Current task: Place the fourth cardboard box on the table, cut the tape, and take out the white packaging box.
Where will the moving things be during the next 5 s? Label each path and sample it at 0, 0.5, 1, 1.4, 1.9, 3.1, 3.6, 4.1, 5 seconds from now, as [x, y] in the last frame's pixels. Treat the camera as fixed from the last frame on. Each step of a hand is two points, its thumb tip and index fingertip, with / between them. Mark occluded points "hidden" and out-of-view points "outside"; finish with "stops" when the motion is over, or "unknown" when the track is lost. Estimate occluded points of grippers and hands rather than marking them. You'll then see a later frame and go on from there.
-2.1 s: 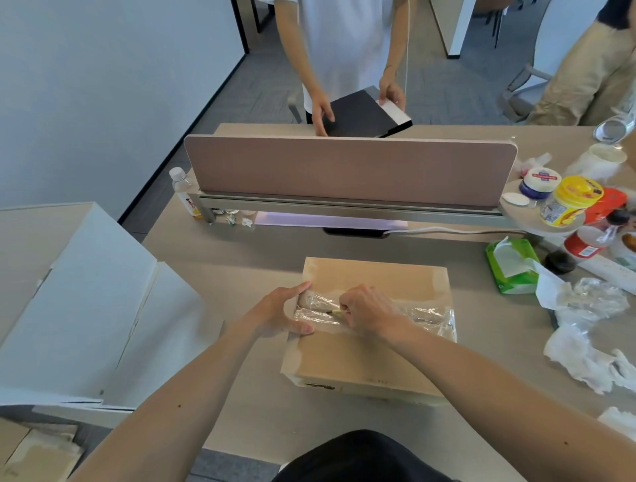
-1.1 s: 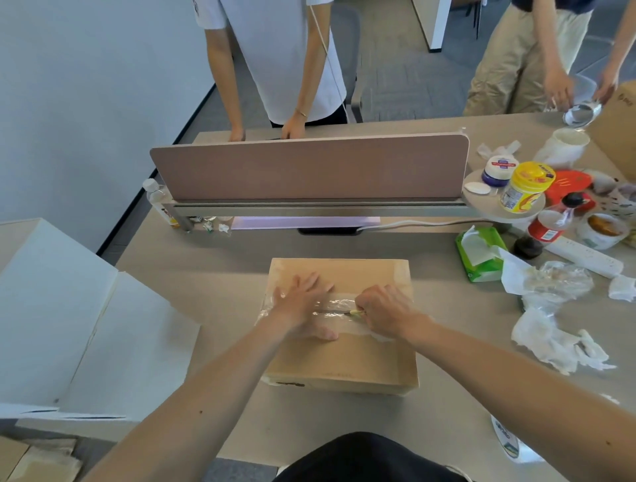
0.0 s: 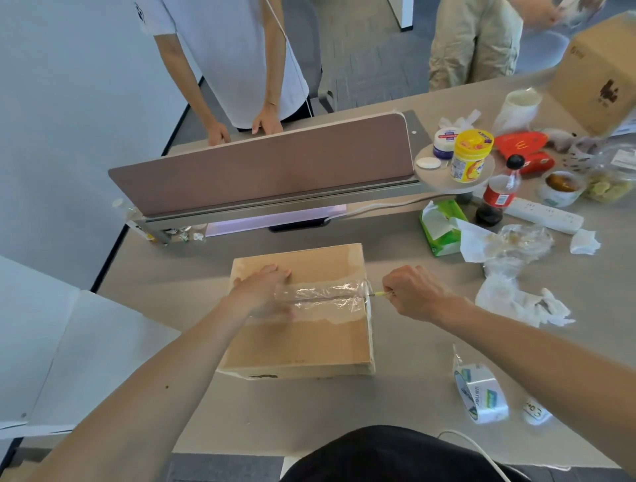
yellow utility knife: [382, 293] [390, 299] [382, 293] [379, 287] [376, 301] [338, 307] [219, 300] [197, 302] [199, 298]
left hand: [294, 315]/[289, 273] [312, 305]/[329, 259] [310, 299]/[334, 261] [312, 296]/[337, 258] [313, 295]/[335, 257] [306, 294]/[309, 299] [227, 292]/[242, 297] [209, 297]/[216, 310] [214, 296]/[207, 318]
right hand: [394, 292]/[398, 299] [393, 303]/[390, 310] [385, 297]/[380, 300] [383, 292]/[377, 300] [380, 308]/[375, 319] [339, 291]/[336, 303] [229, 285]/[239, 290] [247, 313]/[257, 286] [246, 313]/[259, 287]

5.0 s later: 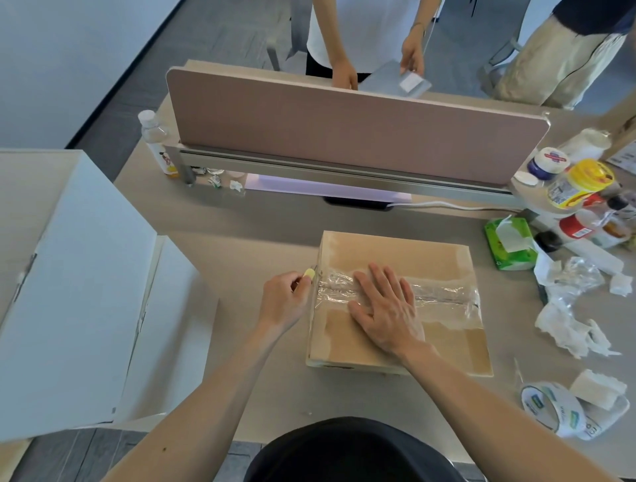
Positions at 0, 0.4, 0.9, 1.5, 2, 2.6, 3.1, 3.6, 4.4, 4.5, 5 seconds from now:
brown cardboard box: [397, 302] [399, 302] [400, 303] [400, 303] [400, 304] [400, 306] [399, 309] [398, 307] [399, 332] [398, 335] [399, 343]
yellow utility knife: [307, 275] [316, 273] [314, 288] [306, 323] [277, 379] [274, 412] [300, 430] stops
left hand: [309, 273]/[295, 297] [316, 271]/[297, 290] [312, 284]/[287, 301] [306, 311]/[285, 334] [274, 364]/[280, 376] [270, 407]/[266, 402] [324, 277]/[311, 275] [367, 295]/[378, 243] [394, 306]/[379, 243] [393, 302]/[378, 245] [383, 283]/[374, 254]
right hand: [353, 302]/[357, 272] [353, 302]/[357, 272] [353, 301]/[357, 273] [352, 299]/[358, 271] [353, 300]/[358, 272] [357, 306]/[360, 277] [389, 312]/[393, 292] [402, 341]/[415, 296] [443, 370]/[447, 339] [433, 360]/[448, 323] [424, 353]/[451, 312]

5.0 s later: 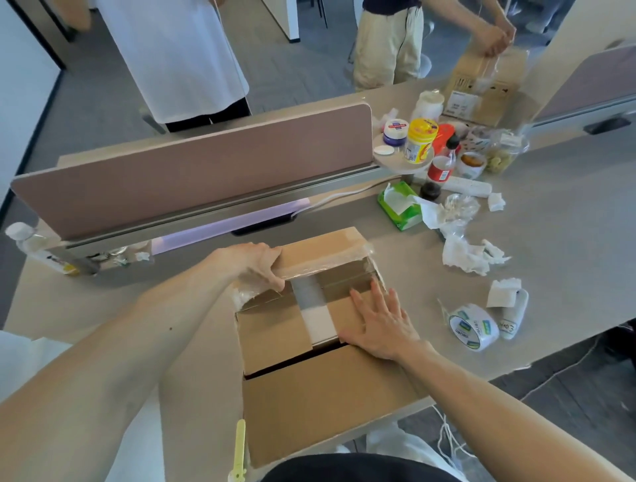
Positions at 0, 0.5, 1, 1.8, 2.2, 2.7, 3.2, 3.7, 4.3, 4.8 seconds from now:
brown cardboard box: [318, 333] [309, 313] [314, 319] [324, 322] [318, 326] [322, 325] [318, 322] [318, 322] [337, 318] [348, 304]
white packaging box: [314, 310] [314, 310] [314, 310] [314, 310] [314, 310] [314, 310] [315, 290] [315, 291] [326, 280] [340, 263]
left hand: [284, 288]/[275, 265] [271, 223]/[260, 213] [303, 277]/[273, 239] [241, 269]/[252, 251] [206, 303]/[206, 290] [235, 311]/[235, 302] [281, 318]/[246, 301] [292, 307]/[255, 287] [297, 292]/[264, 277] [302, 272]/[260, 251]
right hand: [339, 331]/[353, 286] [339, 332]/[352, 285] [326, 332]/[348, 287] [361, 279]/[343, 242] [406, 271]/[404, 246] [390, 280]/[385, 268] [360, 303]/[364, 284] [344, 297]/[349, 263] [357, 274]/[369, 238] [370, 261]/[386, 227]

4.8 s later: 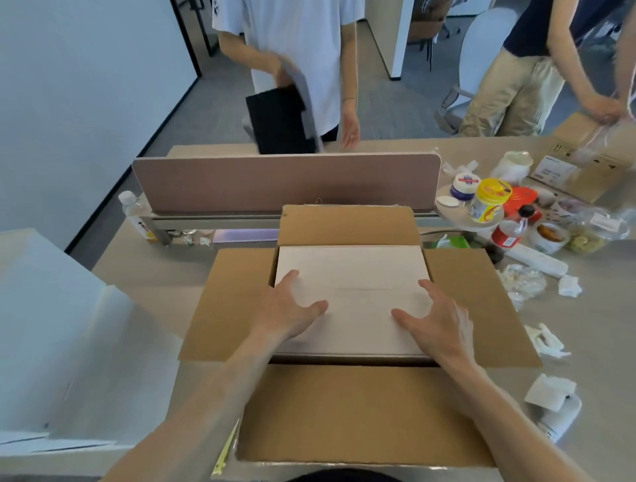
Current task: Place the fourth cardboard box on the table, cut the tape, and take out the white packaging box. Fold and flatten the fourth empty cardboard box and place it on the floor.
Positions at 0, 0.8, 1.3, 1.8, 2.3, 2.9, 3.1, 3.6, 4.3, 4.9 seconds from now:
brown cardboard box: [356, 343] [176, 320] stops
white packaging box: [353, 302] [351, 297] [335, 230] [164, 71] outside outside outside outside outside outside
left hand: [325, 299]/[296, 267] [314, 283]/[276, 252] [293, 217]/[273, 206] [37, 14]/outside unknown
right hand: [394, 308]/[421, 280] [396, 301]/[419, 276] [392, 226]/[400, 216] [261, 31]/[277, 14] outside outside outside outside [70, 209]/[85, 239] [408, 280]/[408, 290]

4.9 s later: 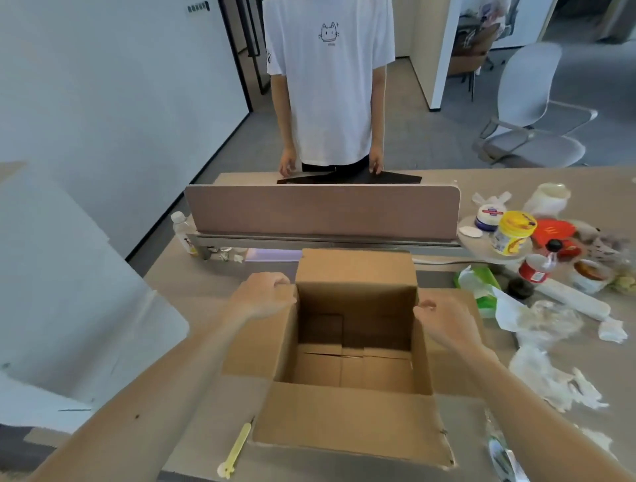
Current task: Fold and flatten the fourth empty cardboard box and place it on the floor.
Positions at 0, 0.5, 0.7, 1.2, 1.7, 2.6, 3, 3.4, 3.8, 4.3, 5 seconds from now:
brown cardboard box: [353, 353] [353, 353] [354, 349] [352, 349] [352, 352] [374, 298] [359, 320] [357, 339] [357, 356] [359, 368] [353, 365]
left hand: [294, 297]/[289, 286] [282, 322]/[252, 293] [255, 295]/[245, 285] [285, 355]/[302, 350] [287, 392]/[303, 356] [291, 328]/[298, 254] [301, 248]/[299, 266] [313, 281]/[309, 285] [310, 295]/[306, 295] [304, 327]/[308, 324] [246, 442]/[241, 436]
right hand: [419, 306]/[417, 316] [457, 336]/[488, 322] [463, 318]/[473, 315] [421, 382]/[418, 353] [419, 415]/[412, 364] [462, 281]/[471, 272] [445, 252]/[429, 275] [408, 293]/[411, 301] [409, 310]/[412, 316] [407, 340]/[421, 333] [330, 357]/[337, 333]

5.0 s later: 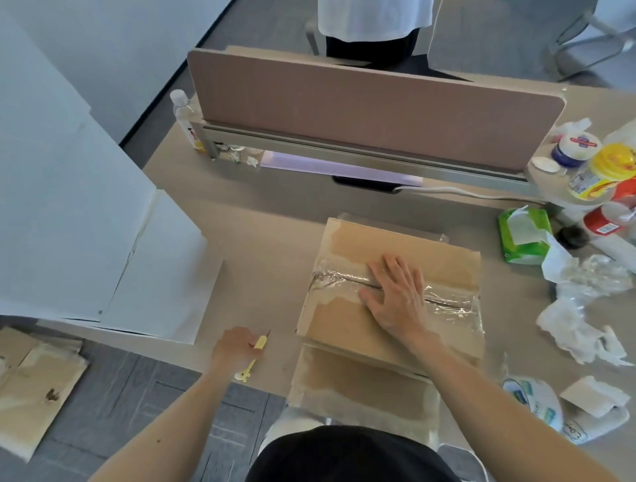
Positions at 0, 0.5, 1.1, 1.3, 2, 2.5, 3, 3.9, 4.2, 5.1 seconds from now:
brown cardboard box: [392, 303] [393, 307] [393, 307] [393, 307] [385, 304] [387, 306] [392, 305] [400, 305] [404, 305] [416, 317]
yellow utility knife: [253, 356] [282, 285] [339, 285] [356, 277] [318, 270] [331, 274] [417, 298] [482, 314] [510, 322] [562, 331]
left hand: [260, 352]/[254, 345] [288, 286]/[285, 284] [338, 279]/[323, 263] [324, 280]/[322, 255] [321, 288]/[327, 254] [324, 289]/[329, 253] [323, 291]/[328, 254] [411, 324]/[411, 257] [411, 325]/[412, 259] [423, 304]/[452, 252]
right hand: [363, 289]/[369, 263] [362, 276]/[361, 275] [340, 266]/[331, 272] [354, 264]/[351, 270] [337, 272]/[341, 283] [335, 273]/[350, 283] [432, 294]/[430, 301] [486, 307]/[474, 312] [507, 313]/[504, 326] [519, 321]/[518, 335]

